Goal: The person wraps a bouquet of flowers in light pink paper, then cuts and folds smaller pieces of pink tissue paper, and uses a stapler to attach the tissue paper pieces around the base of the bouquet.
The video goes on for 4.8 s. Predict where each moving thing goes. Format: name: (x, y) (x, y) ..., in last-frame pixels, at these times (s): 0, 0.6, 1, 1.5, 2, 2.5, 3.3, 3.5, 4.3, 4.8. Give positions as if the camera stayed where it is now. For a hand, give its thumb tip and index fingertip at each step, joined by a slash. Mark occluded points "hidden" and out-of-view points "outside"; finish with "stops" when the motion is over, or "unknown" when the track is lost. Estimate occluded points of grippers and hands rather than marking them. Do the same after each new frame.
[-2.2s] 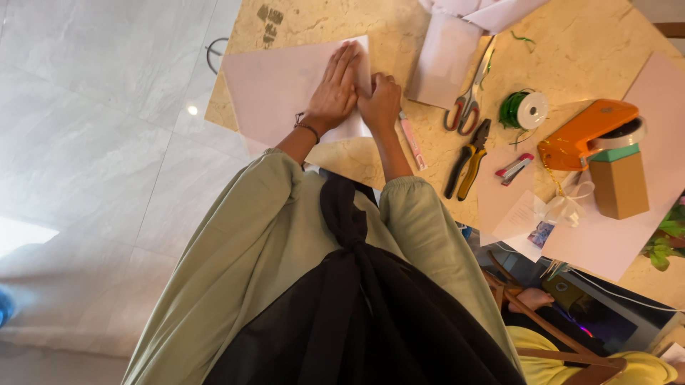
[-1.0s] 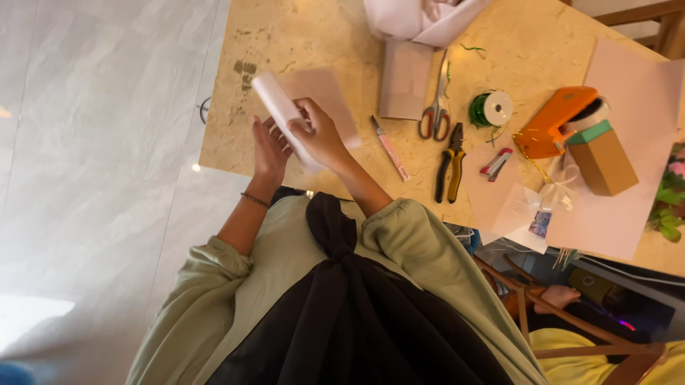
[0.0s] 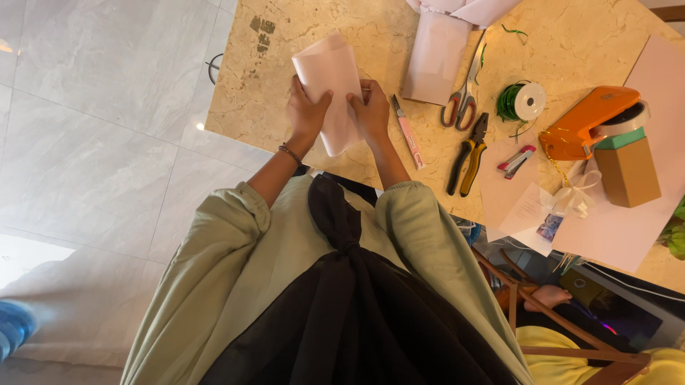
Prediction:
light pink tissue paper piece: (330, 91) (339, 90) (355, 89) (369, 84) (375, 96) (397, 68) (396, 100) (397, 89) (361, 92) (349, 91)
left hand: (336, 91)/(311, 75) (338, 91)/(320, 78) (361, 92)/(350, 75) (374, 88)/(357, 77) (374, 100)/(362, 82) (377, 103)/(376, 86) (369, 85)/(378, 85) (367, 73)/(379, 73) (347, 66)/(345, 70) (333, 76)/(325, 58)
right hand: (344, 94)/(353, 81) (361, 97)/(374, 74) (379, 106)/(377, 100) (395, 109)/(393, 108) (401, 114)/(400, 111) (402, 100)/(403, 88) (406, 114)/(436, 77) (392, 103)/(415, 87) (368, 90)/(400, 76) (362, 107)/(376, 77)

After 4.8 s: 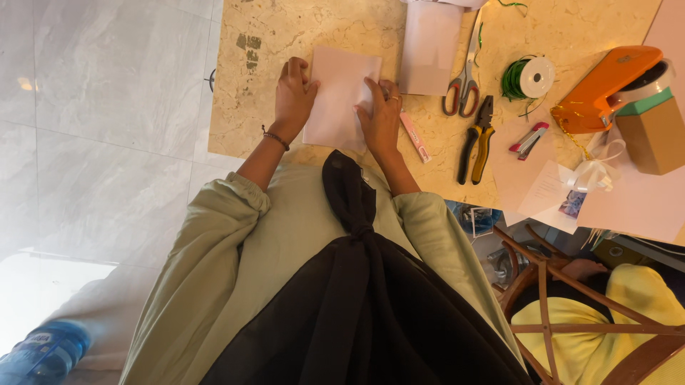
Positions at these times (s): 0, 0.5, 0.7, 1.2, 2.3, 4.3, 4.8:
pink craft knife: (414, 136) (414, 136) (414, 136) (414, 136) (414, 136) (358, 164) (357, 169)
left hand: (322, 83)/(311, 67) (316, 91)/(315, 69) (319, 90)/(317, 71) (320, 89)/(317, 67) (376, 113)/(384, 96) unknown
right hand: (355, 110)/(366, 78) (353, 109)/(365, 76) (353, 109)/(366, 77) (354, 107)/(369, 75) (376, 114)/(387, 91) (363, 177)/(376, 183) (361, 169)/(373, 179)

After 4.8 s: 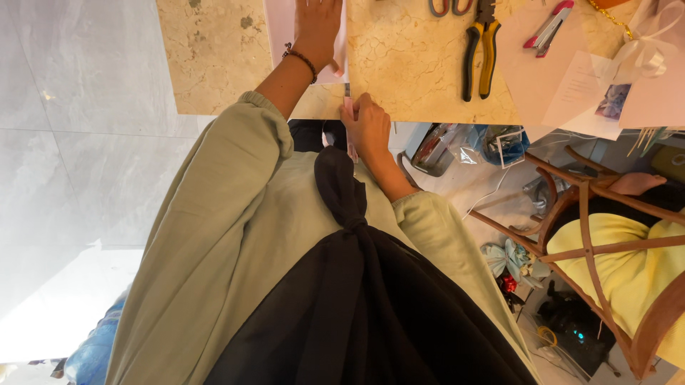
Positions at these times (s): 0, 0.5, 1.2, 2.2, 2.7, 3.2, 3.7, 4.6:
light pink tissue paper piece: hidden (302, 32) (297, 22) (300, 19) (300, 14) (305, 29) (306, 33) outside
pink craft knife: (349, 112) (353, 102) (352, 50) (366, 16) (388, 35) stops
right hand: (342, 108)/(358, 117) (345, 104)/(362, 111) (342, 18)/(360, 42) (359, 27)/(374, 42) (338, 61)/(332, 37) (332, 69)/(333, 48) (331, 77)/(334, 50) (362, 58)/(361, 30)

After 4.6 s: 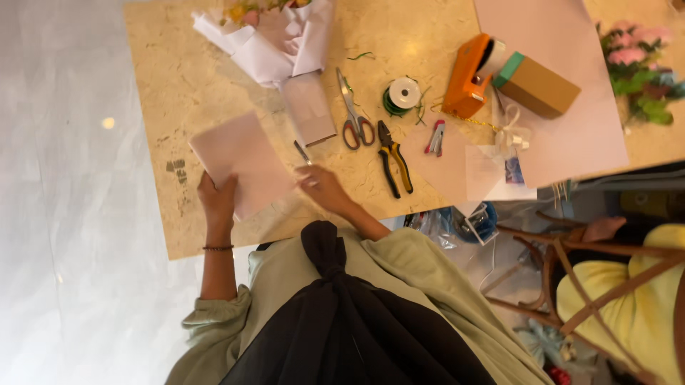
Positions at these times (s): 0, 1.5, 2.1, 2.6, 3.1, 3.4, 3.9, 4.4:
light pink tissue paper piece: (242, 164) (419, 104) (453, 158) (426, 144) (405, 135) (364, 133) (355, 106) (352, 109)
light pink tissue paper piece: hidden hidden hidden hidden (446, 132) (522, 146) (503, 136) (476, 166)
left hand: (239, 182)/(227, 171) (377, 102)/(387, 109) (418, 147)/(422, 142) (410, 136)/(406, 135) (391, 132)/(383, 133) (362, 129)/(359, 130) (354, 121)/(352, 121) (355, 123)/(353, 122)
right hand: (300, 189)/(296, 172) (451, 118)/(455, 107) (482, 166)/(489, 161) (450, 143)/(448, 142) (451, 135)/(447, 134) (527, 151)/(573, 123) (514, 149)/(522, 137) (474, 187)/(463, 172)

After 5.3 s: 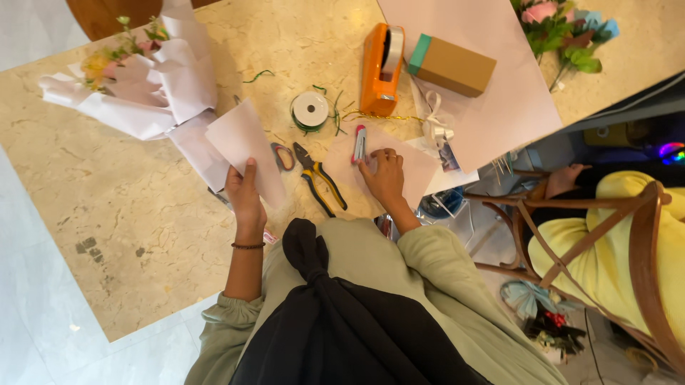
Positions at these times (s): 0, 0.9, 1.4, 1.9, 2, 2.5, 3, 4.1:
light pink tissue paper piece: (245, 148) (232, 161) (239, 170) (167, 228) (162, 245) (175, 253) (176, 251) (171, 230)
small pink stapler: (360, 144) (388, 158) stops
flower bouquet wrapped in pink paper: (155, 91) (155, 91) (155, 91) (155, 91) (155, 91) (155, 91) (106, 98) (29, 181)
left hand: (251, 163)/(250, 160) (241, 167)/(243, 170) (245, 172)/(249, 171) (159, 241)/(166, 245) (156, 263)/(165, 268) (162, 263)/(164, 262) (161, 263)/(166, 262) (155, 241)/(160, 245)
right hand: (355, 165)/(372, 158) (387, 172)/(399, 163) (376, 167)/(382, 158) (319, 213)/(313, 207) (318, 222)/(311, 217) (184, 175)/(185, 140) (169, 169)/(157, 118) (212, 194)/(205, 180)

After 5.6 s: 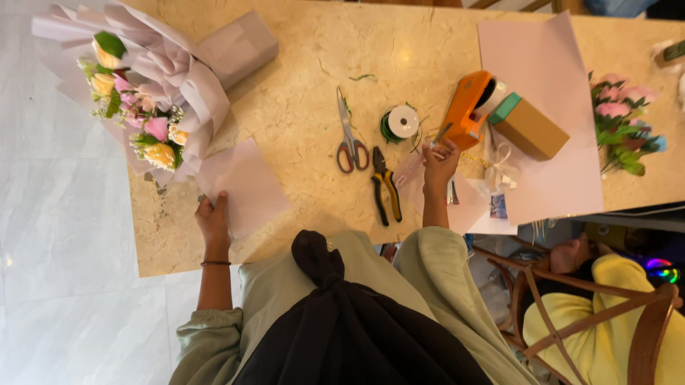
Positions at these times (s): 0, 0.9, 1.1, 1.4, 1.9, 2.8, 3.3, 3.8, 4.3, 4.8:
light pink tissue paper piece: (242, 189) (292, 174) (284, 164) (262, 169) (279, 196) (295, 199) stops
light pink tissue paper piece: hidden hidden hidden (328, 115) (285, 137) (294, 135) stops
left hand: (224, 194)/(225, 194) (275, 180)/(276, 187) (269, 172)/(270, 183) (260, 175)/(258, 177) (290, 199)/(277, 194) (266, 220)/(262, 230) (296, 191)/(290, 164) stops
right hand: (426, 142)/(451, 138) (316, 175)/(318, 158) (316, 155)/(319, 148) (331, 120)/(329, 110) (284, 164)/(277, 156) (299, 180)/(286, 158) (298, 179)/(284, 158) (298, 177)/(285, 158) (313, 203)/(307, 183) (322, 156)/(338, 127)

